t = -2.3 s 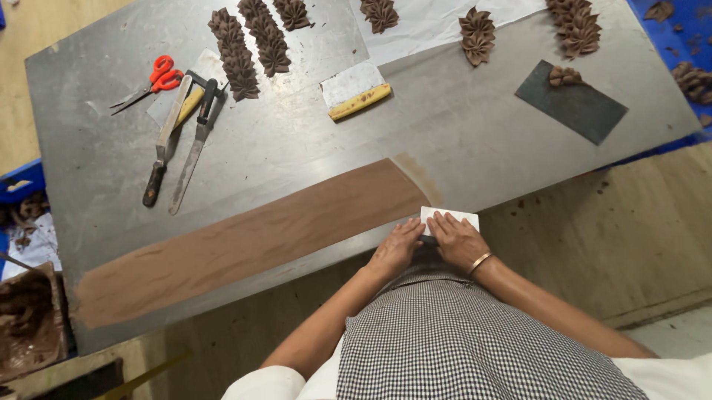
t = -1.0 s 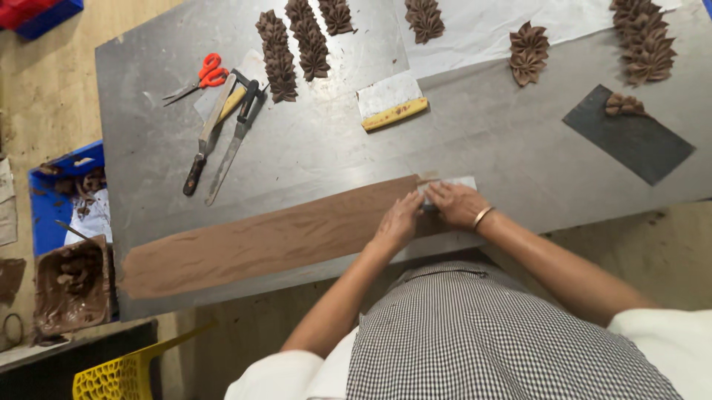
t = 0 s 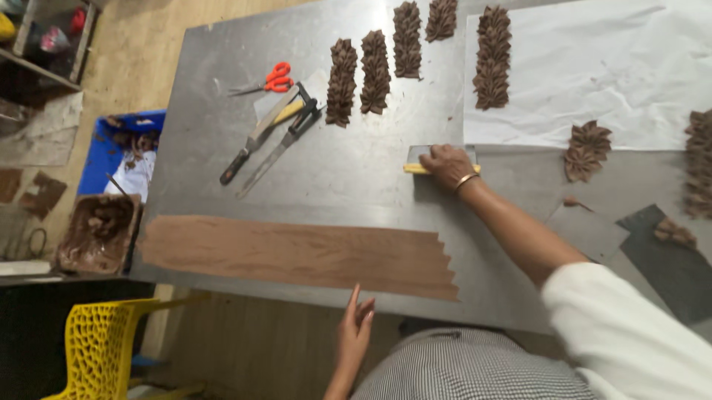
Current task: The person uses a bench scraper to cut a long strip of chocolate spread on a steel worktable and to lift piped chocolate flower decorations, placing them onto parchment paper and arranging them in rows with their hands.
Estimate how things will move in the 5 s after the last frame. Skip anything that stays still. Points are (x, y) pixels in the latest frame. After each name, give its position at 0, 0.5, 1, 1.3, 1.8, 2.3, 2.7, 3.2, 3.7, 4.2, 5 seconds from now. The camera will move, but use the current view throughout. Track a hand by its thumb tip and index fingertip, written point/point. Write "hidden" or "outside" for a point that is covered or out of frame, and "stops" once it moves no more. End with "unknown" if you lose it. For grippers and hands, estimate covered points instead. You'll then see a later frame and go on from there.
yellow-handled bench scraper: (436, 161) (518, 333) (485, 314) (485, 285) (435, 227) (440, 223) stops
fan-shaped chocolate flower: hidden hidden hidden (446, 265) (405, 208) (428, 196) (444, 211) (497, 214) (533, 193) (479, 210) (476, 216)
left hand: (370, 315)/(356, 289) (470, 358)/(450, 290) (460, 344)/(439, 279) (459, 310)/(435, 260) (427, 242)/(413, 216) (419, 201)/(390, 184) (437, 219)/(410, 186) (481, 238)/(458, 183) (472, 232)/(468, 194) (462, 209)/(455, 191) (454, 217)/(448, 200)
right hand: (429, 165)/(424, 159) (506, 348)/(497, 316) (489, 332)/(468, 299) (480, 297)/(462, 270) (433, 228)/(433, 192) (438, 205)/(433, 196) (453, 216)/(448, 212) (493, 222)/(493, 212) (520, 203)/(524, 199) (578, 183)/(607, 165) (598, 168)/(617, 151)

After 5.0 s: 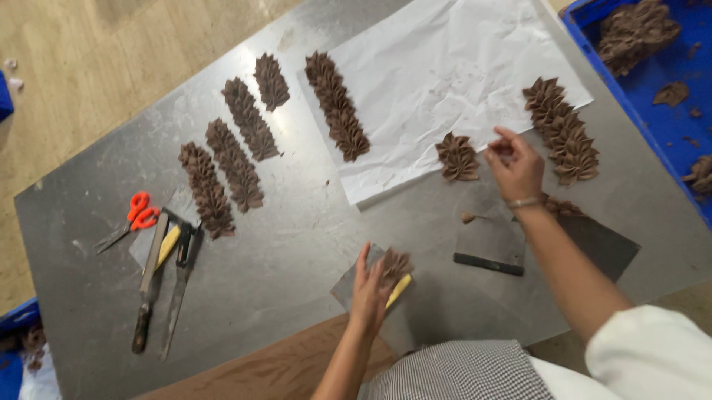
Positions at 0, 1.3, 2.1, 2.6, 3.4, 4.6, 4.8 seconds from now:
black-handled bench scraper: (489, 246) (489, 246) (489, 246) (489, 246) (489, 246) (437, 347) (437, 344)
yellow-handled bench scraper: (369, 284) (353, 252) (332, 240) stops
fan-shaped chocolate flower: (394, 266) (463, 175) stops
dark rectangular sheet with chocolate scraps: (586, 239) (586, 239) (567, 215) (536, 221) (503, 206) (517, 232) (517, 232)
left hand: (380, 265)/(368, 246) (365, 277)/(371, 242) unknown
right hand: (476, 157)/(483, 136) (505, 173)/(512, 165) (554, 228)/(553, 203) (552, 210)/(544, 193) (508, 201)/(517, 188) (432, 353)/(423, 323) (432, 344)/(422, 318)

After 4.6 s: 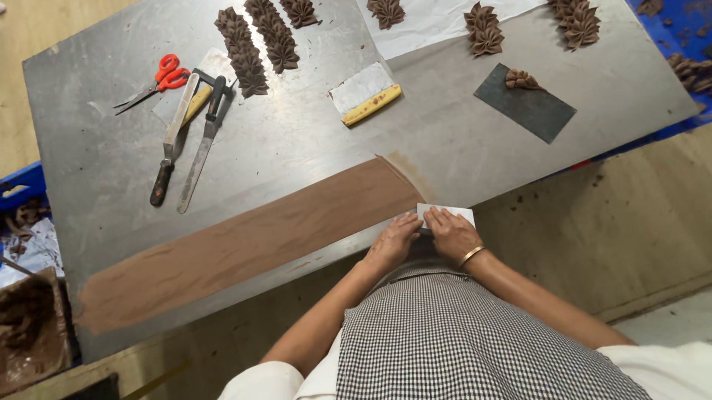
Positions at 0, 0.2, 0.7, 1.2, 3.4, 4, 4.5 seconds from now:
black-handled bench scraper: (445, 220) (444, 220) (437, 196) (424, 191) (488, 111) stops
yellow-handled bench scraper: (365, 94) (365, 94) (365, 94) (365, 94) (455, 182) (447, 226) (446, 220)
left hand: (416, 237)/(420, 222) (415, 231)/(419, 217) (409, 214)/(411, 200) (395, 203)/(400, 190) (358, 236)/(315, 211) (432, 260)/(397, 213) (435, 259)/(397, 214)
right hand: (435, 240)/(428, 213) (436, 232)/(428, 208) (429, 211)/(419, 192) (416, 196)/(405, 180) (440, 199)/(429, 185) (448, 249)/(426, 224) (455, 240)/(430, 217)

